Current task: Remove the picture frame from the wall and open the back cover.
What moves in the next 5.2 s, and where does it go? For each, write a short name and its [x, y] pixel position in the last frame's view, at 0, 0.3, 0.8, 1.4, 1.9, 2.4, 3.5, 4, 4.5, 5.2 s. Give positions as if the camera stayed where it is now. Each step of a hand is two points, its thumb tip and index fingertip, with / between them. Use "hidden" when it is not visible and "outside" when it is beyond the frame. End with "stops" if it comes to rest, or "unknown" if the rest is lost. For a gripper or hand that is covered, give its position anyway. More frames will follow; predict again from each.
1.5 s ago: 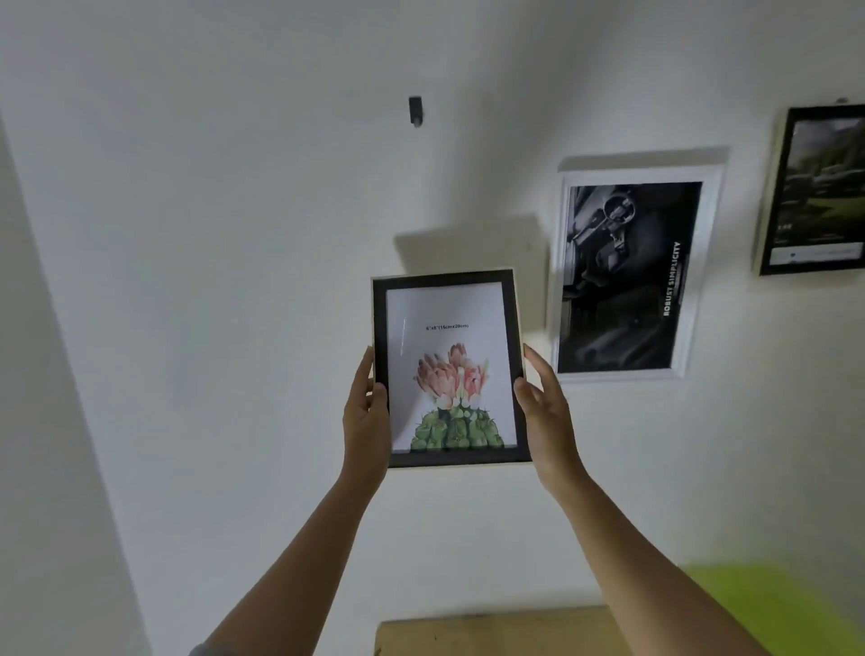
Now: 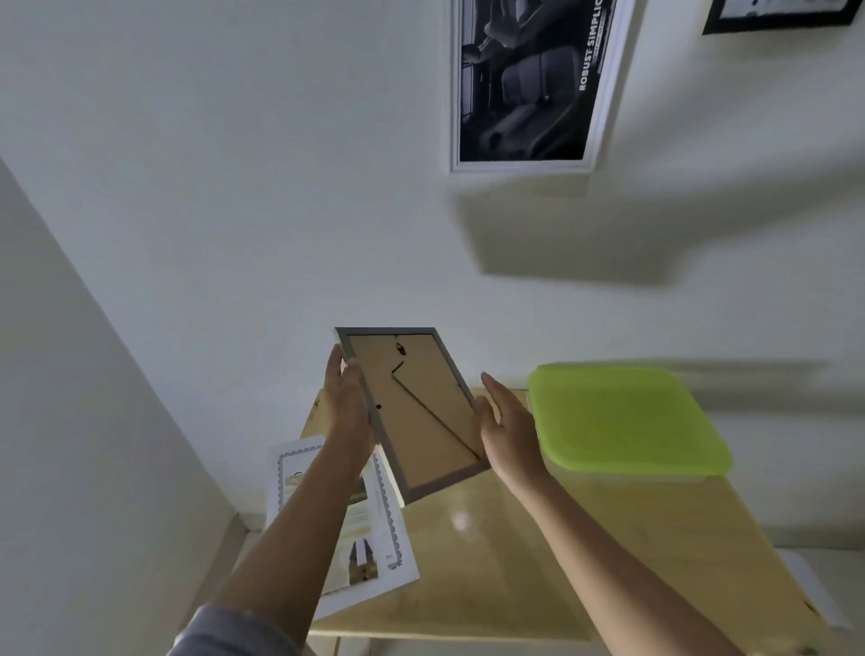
black picture frame: [416, 410] [432, 463] [480, 546] [479, 535] [476, 543] stops
brown frame backing board: [418, 408] [432, 462] [480, 545] [479, 533] [476, 540] stops
left hand: [354, 365]/[350, 345] [363, 411]/[364, 396] [424, 521]/[440, 496] [427, 519]/[420, 494] [427, 515]/[422, 501] [432, 527]/[422, 526] [426, 528]/[423, 531] [428, 522]/[423, 521] [425, 499]/[420, 473] [425, 499]/[422, 477]
right hand: [478, 400]/[481, 376] [491, 462]/[482, 437] [540, 551]/[539, 527] [531, 543]/[537, 522] [529, 551]/[536, 529] [518, 522]/[526, 523] [525, 525]/[524, 528] [521, 527]/[527, 522] [480, 472]/[482, 458] [474, 470]/[472, 469]

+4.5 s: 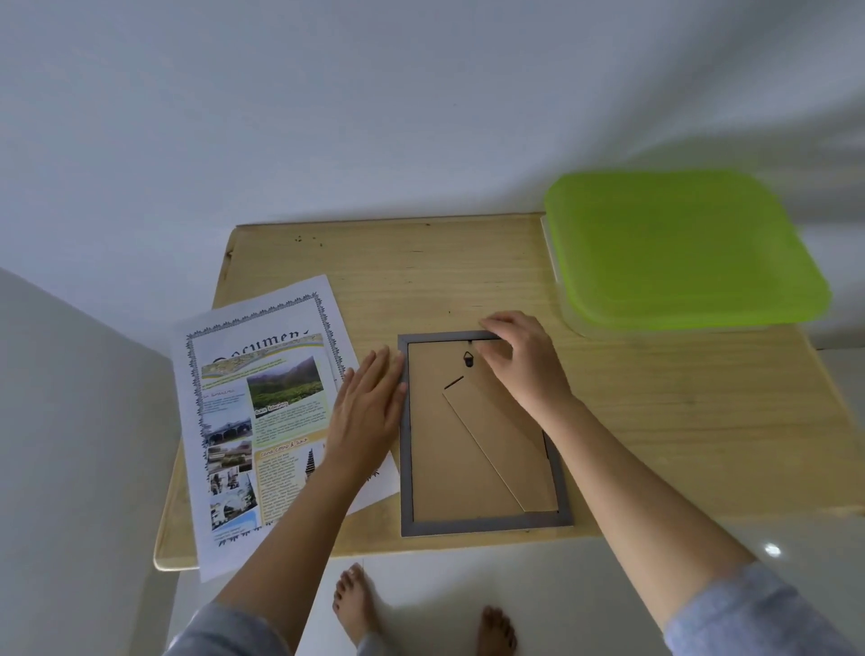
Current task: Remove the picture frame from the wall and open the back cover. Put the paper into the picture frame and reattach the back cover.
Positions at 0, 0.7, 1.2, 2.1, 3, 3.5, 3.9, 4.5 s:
brown frame backing board: [477, 427] [477, 427] [477, 427] [473, 422] [637, 448] [633, 437] stops
cactus print with white back: hidden hidden hidden hidden [476, 437] [476, 437] [476, 437] [444, 438]
left hand: [404, 385]/[394, 345] [403, 384]/[398, 350] [401, 383]/[397, 345] [410, 489]/[395, 419] [412, 484]/[394, 417] [401, 487]/[391, 425] stops
right hand: [479, 338]/[481, 319] [470, 334]/[466, 333] [470, 348]/[475, 321] [459, 413]/[482, 377] [631, 443]/[639, 438] [594, 428]/[598, 405] [459, 461]/[510, 392] [440, 477]/[469, 409]

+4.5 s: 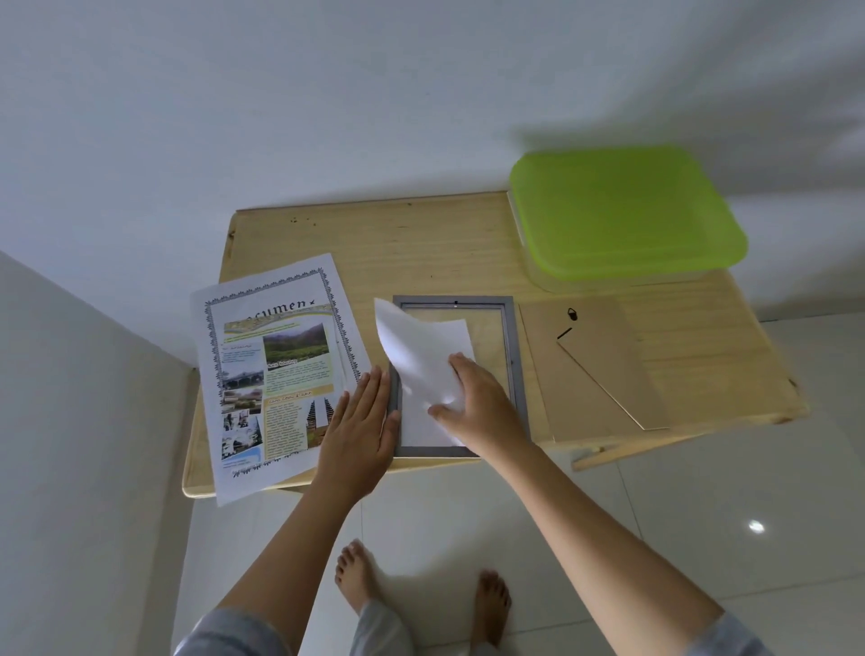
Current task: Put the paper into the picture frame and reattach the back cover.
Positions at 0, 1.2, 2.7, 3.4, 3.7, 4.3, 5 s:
cactus print with white back: [430, 372] [627, 349] [668, 359] [698, 356] stops
left hand: [392, 414]/[383, 370] [401, 410]/[381, 369] [403, 410]/[382, 370] [400, 408]/[382, 370] [402, 404]/[384, 367] [266, 423]/[231, 393] [288, 426]/[248, 400]
right hand: [428, 404]/[450, 349] [606, 376]/[656, 328] [665, 389]/[659, 366] [687, 386]/[684, 360] [678, 381]/[665, 366] [338, 394]/[332, 358] [329, 376]/[332, 376]

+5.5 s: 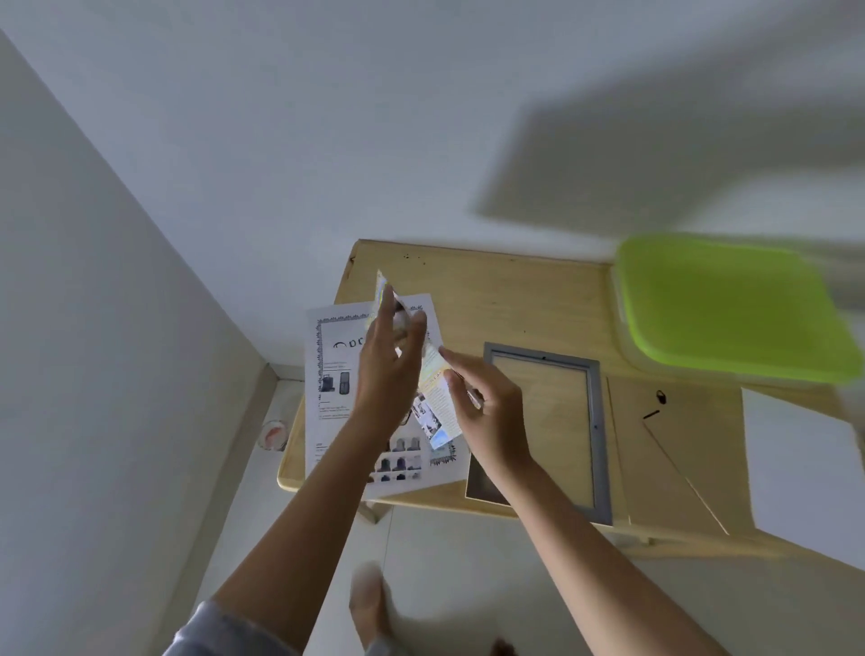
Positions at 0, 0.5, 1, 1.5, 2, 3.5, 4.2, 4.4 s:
brown frame backing board: [681, 454] [681, 454] [681, 454] [681, 454] [681, 454] [624, 447] [535, 445] [539, 442]
colorful travel magazine page: [422, 372] [492, 340] [536, 436] [544, 463] [540, 445] [544, 368] stops
left hand: [427, 310]/[392, 273] [474, 316]/[462, 268] [494, 392]/[491, 361] [513, 432]/[502, 395] [491, 436]/[485, 405] [486, 438]/[482, 405] [475, 441]/[476, 405] [476, 441]/[476, 405]
right hand: [453, 374]/[445, 348] [516, 373]/[512, 343] [571, 439]/[583, 410] [577, 466]/[592, 441] [526, 462]/[530, 425] [623, 432]/[635, 419] [531, 423]/[550, 414] [530, 420]/[552, 412]

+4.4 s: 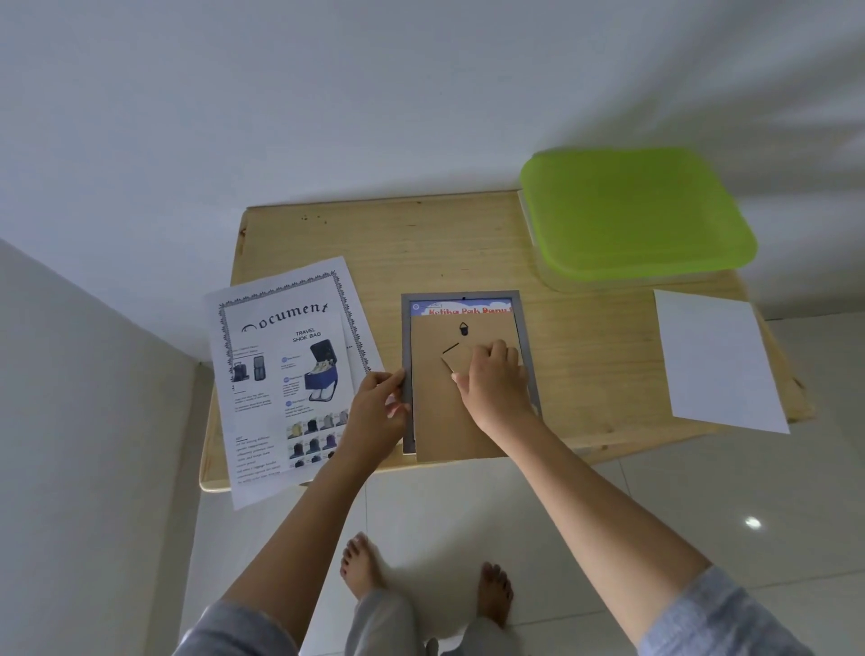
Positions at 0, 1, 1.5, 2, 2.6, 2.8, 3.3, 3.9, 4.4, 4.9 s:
left hand: [406, 397]/[400, 362] [400, 364]/[394, 348] [407, 361]/[399, 350] [416, 360]/[403, 351] [417, 360]/[406, 355] [416, 361]/[406, 357] [411, 339]/[402, 306] stops
right hand: [456, 365]/[477, 352] [543, 353]/[543, 341] [524, 344]/[529, 341] [520, 347]/[528, 343] [514, 350]/[526, 343] [515, 349]/[528, 343] [442, 333]/[466, 286] [437, 338]/[463, 289] [439, 338]/[462, 294] [438, 339]/[461, 298]

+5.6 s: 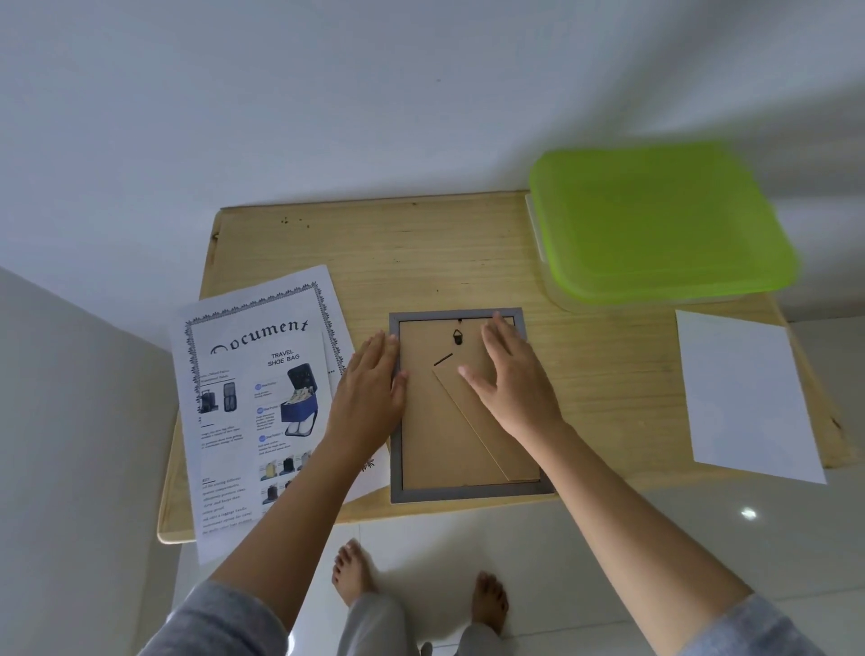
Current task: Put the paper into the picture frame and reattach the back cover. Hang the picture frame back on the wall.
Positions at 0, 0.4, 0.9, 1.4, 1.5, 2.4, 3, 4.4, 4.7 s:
black picture frame: [465, 400] [464, 403] [467, 403] [486, 339] [500, 309] [370, 291] [117, 232] hidden hidden
brown frame backing board: [465, 400] [464, 403] [467, 403] [486, 339] [500, 309] hidden hidden hidden hidden
left hand: [403, 369]/[391, 330] [408, 376]/[396, 347] [408, 367]/[384, 339] [412, 311]/[384, 278] [415, 271]/[392, 238] [216, 154]/[272, 198] outside unknown
right hand: [464, 362]/[490, 318] [512, 384]/[526, 353] [525, 376]/[540, 347] [581, 301]/[589, 263] [603, 262]/[618, 220] [377, 293]/[356, 250] [261, 173]/[273, 143] unknown

